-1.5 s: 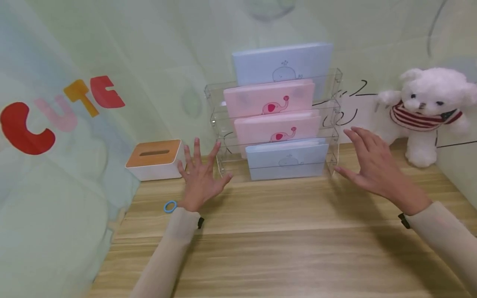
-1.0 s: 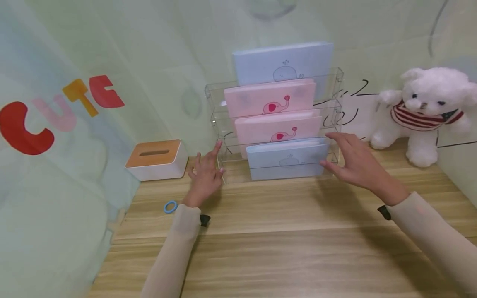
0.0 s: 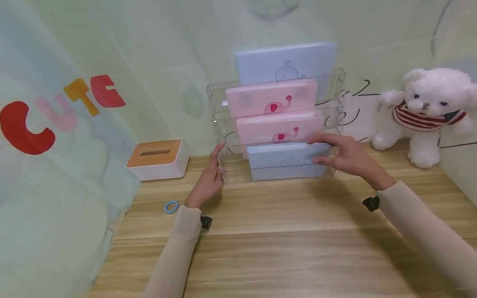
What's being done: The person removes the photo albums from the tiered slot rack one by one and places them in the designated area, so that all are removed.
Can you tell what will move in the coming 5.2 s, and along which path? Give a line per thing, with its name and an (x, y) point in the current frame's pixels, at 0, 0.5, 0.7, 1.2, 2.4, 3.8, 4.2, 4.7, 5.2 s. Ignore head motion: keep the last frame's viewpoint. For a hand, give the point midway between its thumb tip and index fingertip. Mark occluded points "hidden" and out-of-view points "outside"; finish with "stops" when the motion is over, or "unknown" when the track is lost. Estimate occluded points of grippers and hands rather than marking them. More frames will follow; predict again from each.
light blue whale photo album: (288, 161) (289, 162) (288, 161) (289, 158) (282, 172) (267, 199) (264, 199) stops
right hand: (301, 152) (299, 152) (299, 152) (300, 148) (298, 161) (274, 178) (269, 179) (282, 176) (297, 162)

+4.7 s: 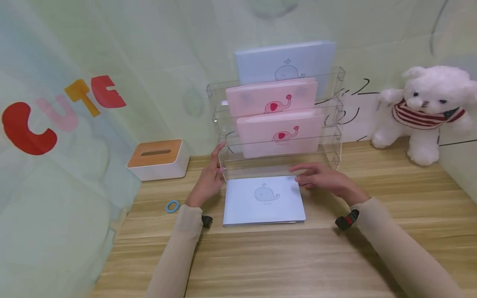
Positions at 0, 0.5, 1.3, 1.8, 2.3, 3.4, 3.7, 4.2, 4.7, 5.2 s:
pink elephant photo album: (279, 133) (279, 133) (279, 133) (279, 133) (280, 135) (280, 135) (280, 133) (286, 119) (299, 116) (317, 125)
right hand: (282, 175) (297, 161) (313, 123) (311, 117) (302, 115) (292, 123) (294, 121) (303, 110) (319, 104) (336, 115)

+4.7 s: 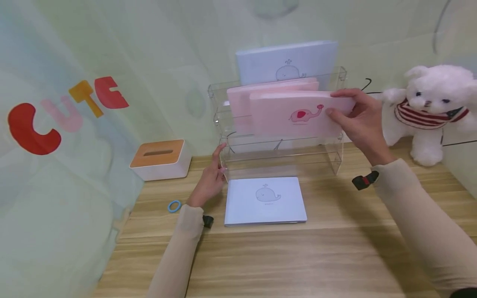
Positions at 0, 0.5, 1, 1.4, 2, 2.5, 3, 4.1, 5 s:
pink elephant photo album: (300, 116) (318, 125) (331, 142) (338, 156) (347, 170) (354, 176) (354, 183) (350, 193) (347, 193)
right hand: (319, 104) (337, 115) (352, 130) (357, 142) (365, 152) (367, 153) (365, 158) (357, 170) (353, 172)

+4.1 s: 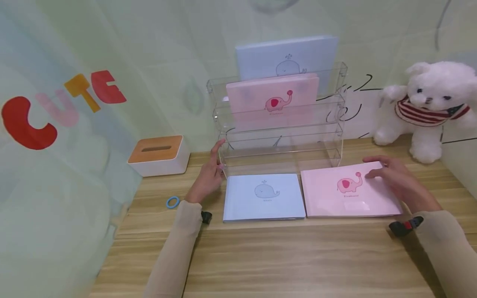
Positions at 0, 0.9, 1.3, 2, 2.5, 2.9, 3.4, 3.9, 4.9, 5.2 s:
right hand: (356, 167) (352, 169) (351, 167) (347, 164) (350, 155) (344, 141) (333, 126) (327, 114) (315, 90) (308, 86)

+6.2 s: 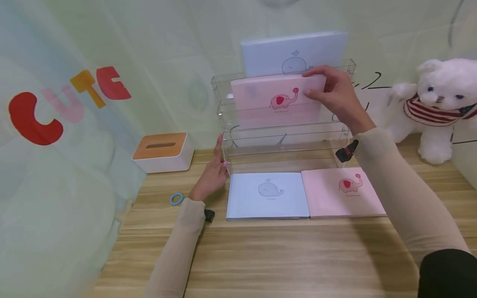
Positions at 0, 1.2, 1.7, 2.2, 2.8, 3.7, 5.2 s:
pink elephant photo album: (278, 101) (278, 100) (280, 93) (284, 83) (289, 74) (289, 104) (282, 158)
right hand: (293, 84) (294, 82) (299, 74) (305, 65) (313, 57) (317, 86) (311, 145)

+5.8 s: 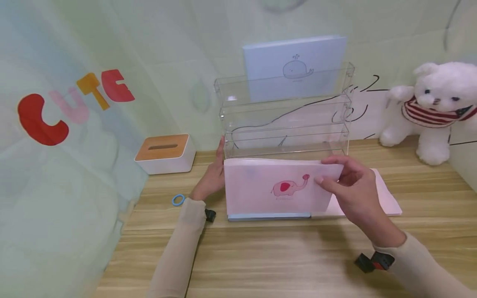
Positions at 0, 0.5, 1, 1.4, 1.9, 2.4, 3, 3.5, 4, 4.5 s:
pink elephant photo album: (281, 187) (278, 201) (275, 215) (274, 229) (274, 239) (272, 248) stops
right hand: (308, 170) (304, 184) (297, 194) (293, 204) (290, 211) (287, 219) (283, 223) (295, 211) (306, 202) (306, 184)

